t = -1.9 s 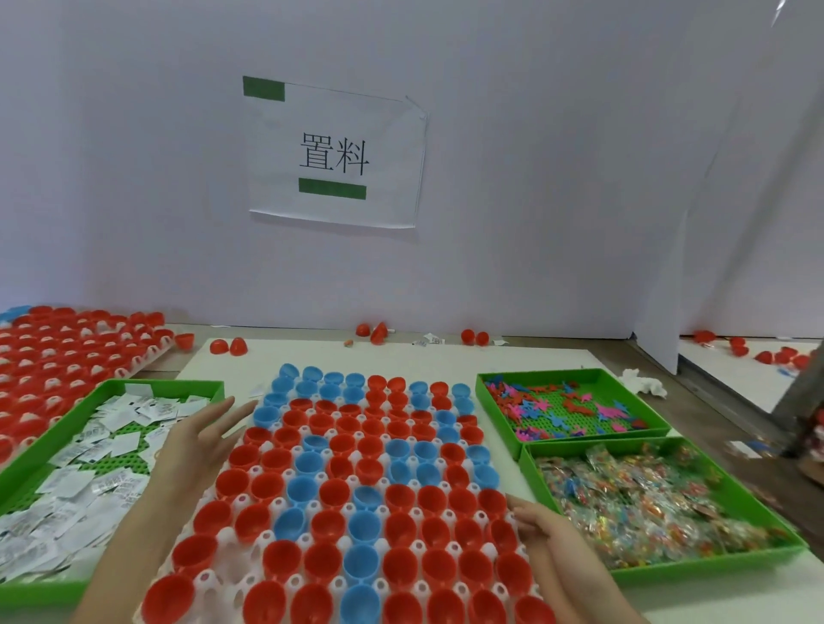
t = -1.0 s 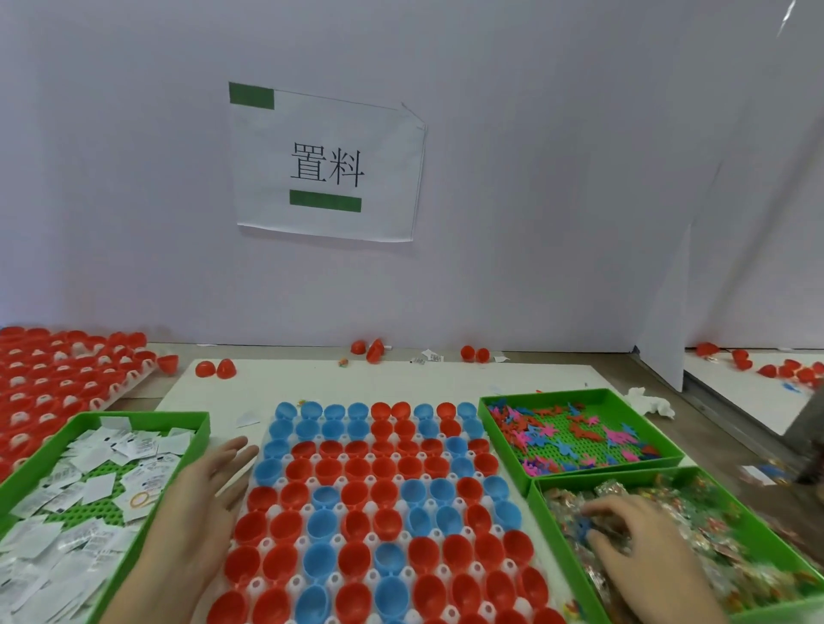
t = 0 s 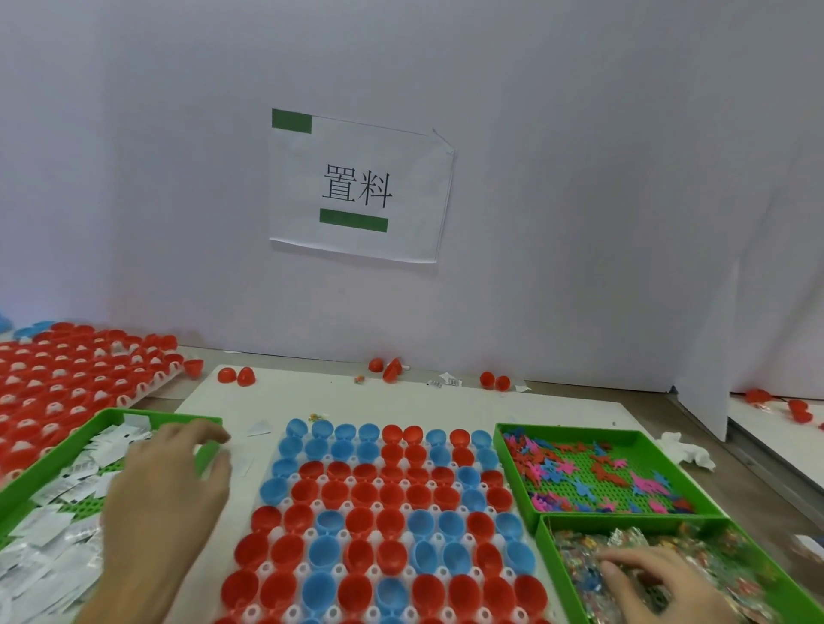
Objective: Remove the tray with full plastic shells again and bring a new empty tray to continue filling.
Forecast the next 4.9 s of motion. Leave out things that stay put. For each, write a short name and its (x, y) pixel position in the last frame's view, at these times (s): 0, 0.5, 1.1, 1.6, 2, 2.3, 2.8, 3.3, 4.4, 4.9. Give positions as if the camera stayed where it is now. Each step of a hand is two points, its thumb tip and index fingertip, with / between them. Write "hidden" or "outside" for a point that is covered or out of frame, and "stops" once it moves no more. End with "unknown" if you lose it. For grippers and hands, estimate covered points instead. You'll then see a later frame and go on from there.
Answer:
green tray of paper slips: (84, 508) (100, 530) (177, 526) stops
small clear packet of colorful pieces: hidden hidden (487, 470) (491, 483) (485, 478) (484, 479) (464, 486) (437, 506) (419, 506) (418, 507)
white paper slip: hidden hidden hidden (210, 467) (184, 440) (250, 441) (388, 443) (439, 510) (419, 502) (418, 503)
left hand: (225, 452)/(228, 440) (220, 494)/(229, 456) (221, 493)/(235, 482) (194, 449)/(207, 449) (175, 425)/(173, 428) unknown
right hand: (587, 587)/(587, 569) (594, 573)/(594, 571) (481, 464)/(480, 465) (484, 471)/(486, 476) (481, 474)/(482, 477) (481, 475)/(480, 475) (463, 487)/(473, 477) (443, 505)/(454, 505) (539, 494)/(539, 512) (522, 489)/(538, 515)

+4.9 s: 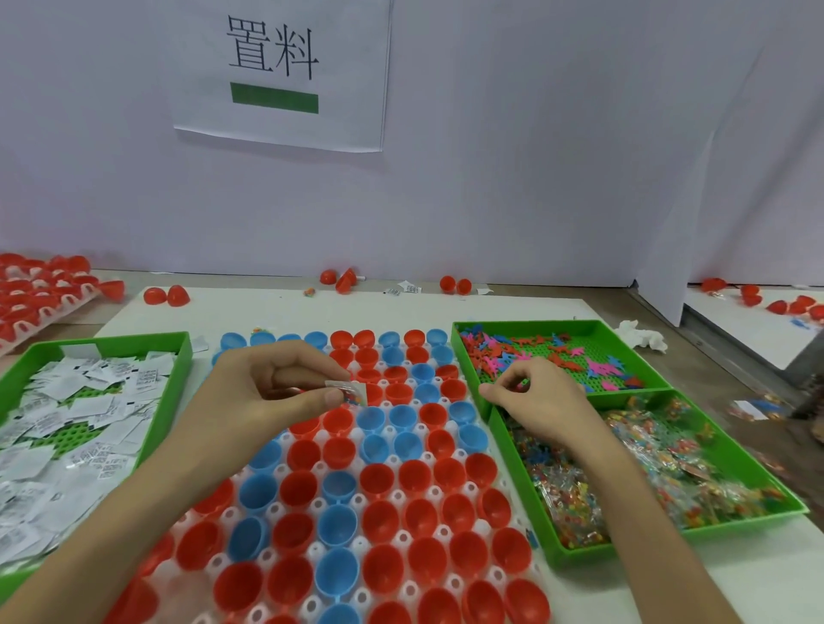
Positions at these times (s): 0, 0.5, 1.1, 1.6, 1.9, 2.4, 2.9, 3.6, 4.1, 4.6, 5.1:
small clear packet of colorful pieces: (349, 396) (347, 396) (349, 397) (352, 400) (356, 410) (365, 405) (484, 345) hidden hidden hidden (440, 351)
white paper slip: (349, 392) (348, 392) (349, 393) (356, 397) (354, 406) (364, 399) (484, 341) hidden hidden hidden (440, 350)
small pink plastic toy: hidden hidden (486, 369) (409, 369) (363, 402) (368, 398) (486, 345) hidden hidden hidden hidden
left hand: (344, 399)/(351, 381) (344, 399)/(348, 385) (343, 400)/(348, 386) (349, 405)/(351, 390) (362, 415)/(363, 393) (363, 417)/(371, 397) (319, 365)/(333, 360) (319, 360)/(330, 362) (316, 361)/(326, 361) (275, 333)/(284, 331) (155, 373)/(158, 360)
right hand: (475, 379)/(490, 401) (469, 389)/(486, 400) (482, 381)/(477, 379) (423, 362)/(424, 349) (373, 397)/(369, 384) (372, 404)/(373, 384) (491, 338)/(487, 324) (445, 343)/(431, 333) (439, 350)/(426, 342) stops

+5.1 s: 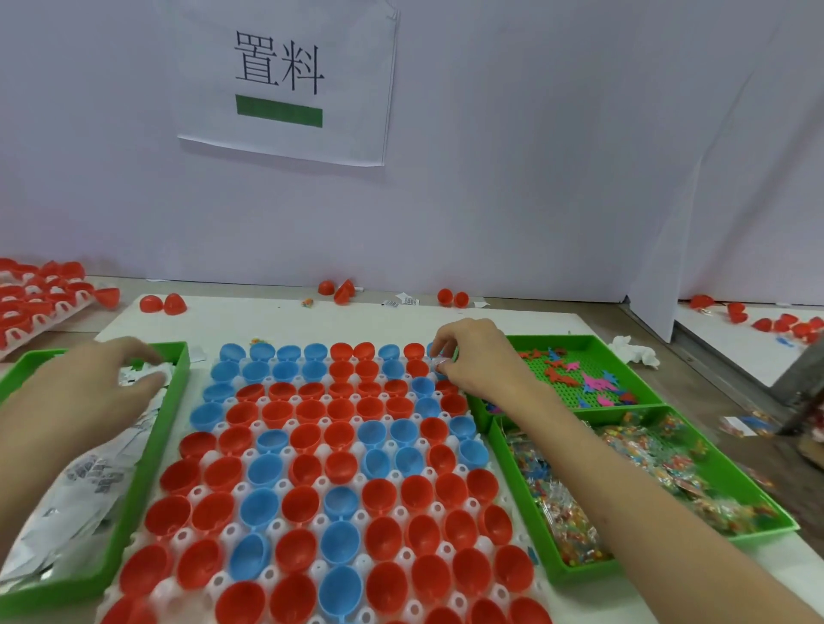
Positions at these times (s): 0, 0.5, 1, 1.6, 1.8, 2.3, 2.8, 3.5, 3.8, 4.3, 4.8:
white paper slip with black mark: hidden (107, 401) (111, 372) (268, 401) (292, 421) (312, 450) (314, 443) (310, 445) (309, 445) (312, 449) (313, 450)
small pink plastic toy: hidden hidden (508, 381) (488, 358) (371, 413) (317, 462) (320, 454) (315, 448) (315, 445) (316, 449) (320, 452)
left hand: (151, 383)/(156, 371) (112, 415)/(117, 405) (96, 364)/(109, 347) (257, 407)/(258, 370) (281, 430)/(286, 394) (329, 448)/(327, 409) (307, 466)/(318, 424) (302, 451)/(317, 418) (299, 450)/(317, 416) (307, 453)/(324, 424) (310, 455)/(324, 425)
right hand: (439, 362)/(427, 350) (503, 396)/(501, 396) (506, 396)/(503, 379) (492, 352)/(487, 338) (381, 408)/(375, 388) (339, 447)/(328, 443) (478, 362)/(471, 371) (498, 390)/(502, 398) (507, 382)/(511, 381) (510, 459)/(499, 441) (495, 420)/(510, 437)

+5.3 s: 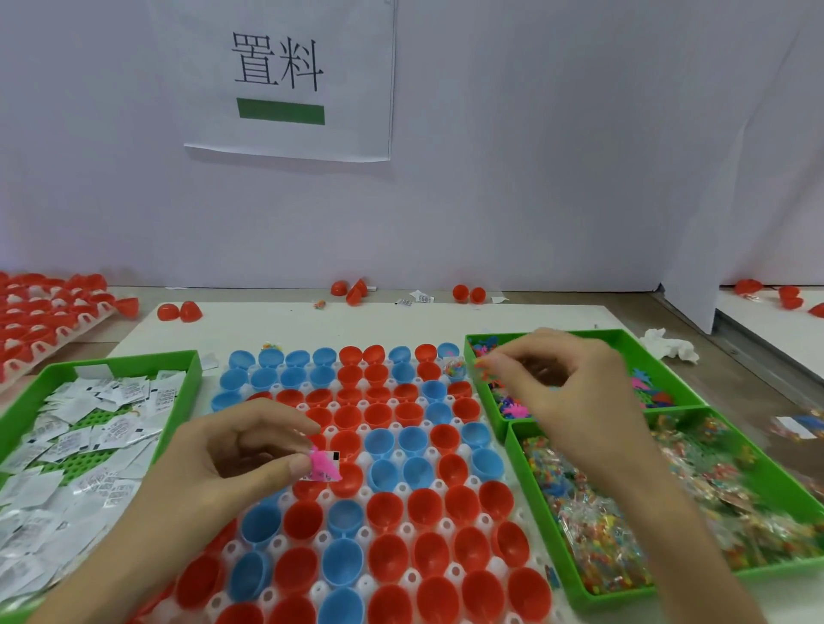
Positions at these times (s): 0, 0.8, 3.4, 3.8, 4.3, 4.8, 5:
white paper slip with black mark: (321, 464) (336, 469) (424, 374) stops
small pink plastic toy: (324, 466) (330, 468) (424, 378) stops
small clear packet of colorful pieces: (484, 368) (329, 466) hidden hidden hidden hidden hidden
white paper slip: hidden hidden (134, 398) (184, 391) (304, 492) (327, 501) (323, 489)
small red plastic toy: hidden hidden (527, 385) (532, 361) (374, 421) (332, 464) (329, 475)
left hand: (309, 474)/(319, 430) (327, 492)/(319, 454) (99, 376)/(100, 374) (181, 393)/(182, 380) (312, 488)/(302, 460) (336, 490)/(311, 450) (320, 494)/(313, 442)
right hand: (487, 359)/(481, 365) (323, 482)/(322, 461) (526, 389)/(533, 388) (529, 358)/(526, 358) (384, 430)/(378, 411) (326, 489)/(324, 447) (316, 511)/(322, 454)

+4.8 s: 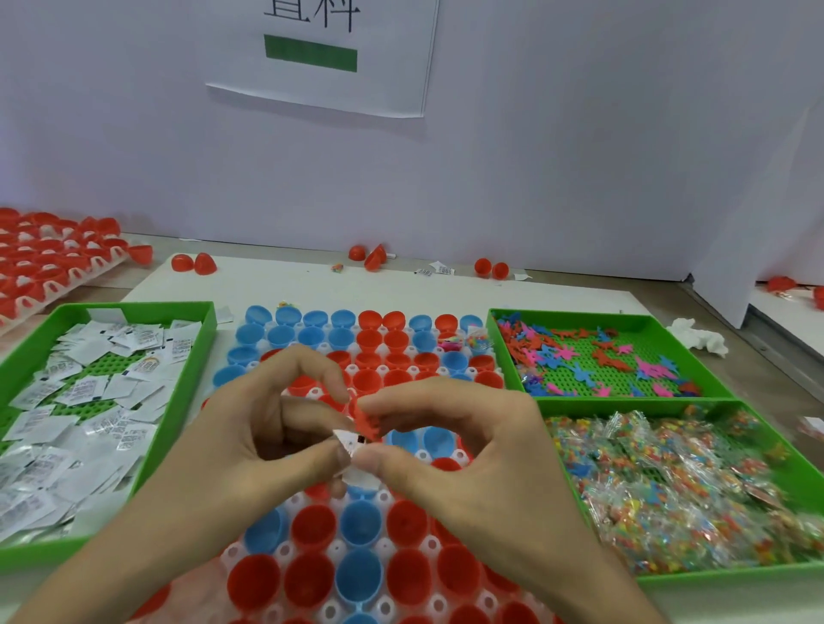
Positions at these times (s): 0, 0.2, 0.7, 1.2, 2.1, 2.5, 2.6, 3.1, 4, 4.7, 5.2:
white paper slip: (357, 461) (352, 449) (362, 464) (326, 412) (358, 462) (335, 430) (268, 360) (291, 393) (343, 466) (356, 477) (342, 437)
small red plastic toy: (364, 423) (361, 434) hidden hidden hidden (382, 408) (412, 384) (416, 377) (345, 454) (361, 467) (346, 432)
left hand: (366, 450)/(340, 407) (349, 453)/(342, 399) (360, 462)/(367, 398) (319, 406)/(321, 388) (357, 447)/(367, 419) (353, 428)/(343, 405) (263, 357)/(260, 336) (126, 343)/(124, 310) (367, 457)/(369, 399) (362, 477)/(370, 411) (338, 446)/(349, 399)
right hand: (357, 449)/(357, 405) (346, 469)/(353, 412) (388, 418)/(375, 409) (435, 376)/(425, 367) (367, 429)/(361, 415) (384, 420)/(390, 405) (410, 398)/(417, 382) (411, 396)/(421, 370) (359, 456)/(355, 441) (374, 470)/(408, 433) (556, 411)/(531, 412)

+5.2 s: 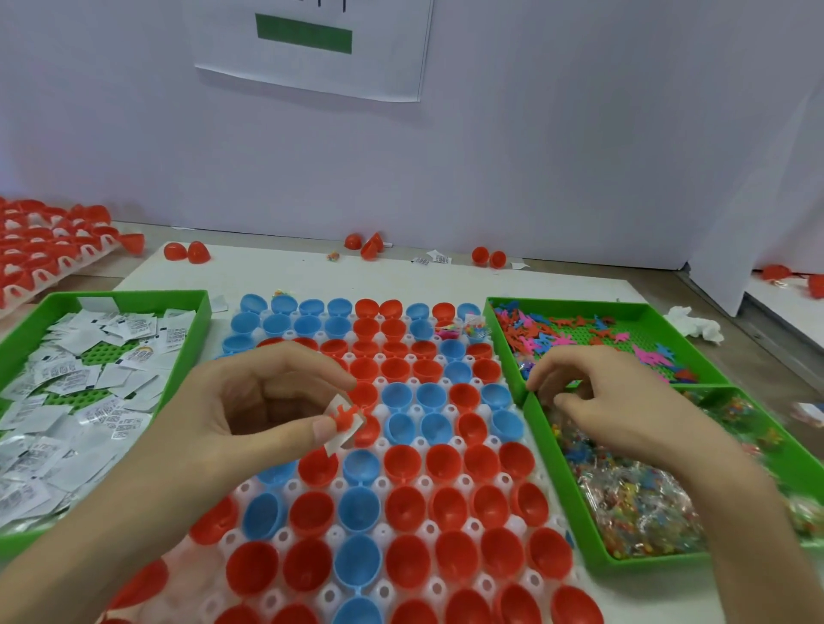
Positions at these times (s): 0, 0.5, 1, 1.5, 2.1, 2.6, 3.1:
white paper slip: (340, 423) (343, 422) (339, 417) (377, 460) (365, 444) (379, 416) (435, 325)
small red plastic toy: (344, 418) (343, 417) (339, 412) (381, 450) (365, 435) (378, 422) hidden
small clear packet of colorful pieces: hidden (559, 430) (551, 368) (423, 416) (375, 427) (382, 411) hidden
left hand: (336, 432)/(347, 385) (332, 435)/(344, 383) (330, 428)/(342, 372) (381, 459)/(382, 393) (374, 455)/(375, 389) (390, 433)/(381, 402) (294, 362)/(309, 356)
right hand: (554, 398)/(529, 399) (552, 425)/(555, 428) (557, 359)/(574, 374) (429, 422)/(449, 426) (365, 434)/(369, 411) (383, 421)/(383, 394) (431, 311)/(425, 298)

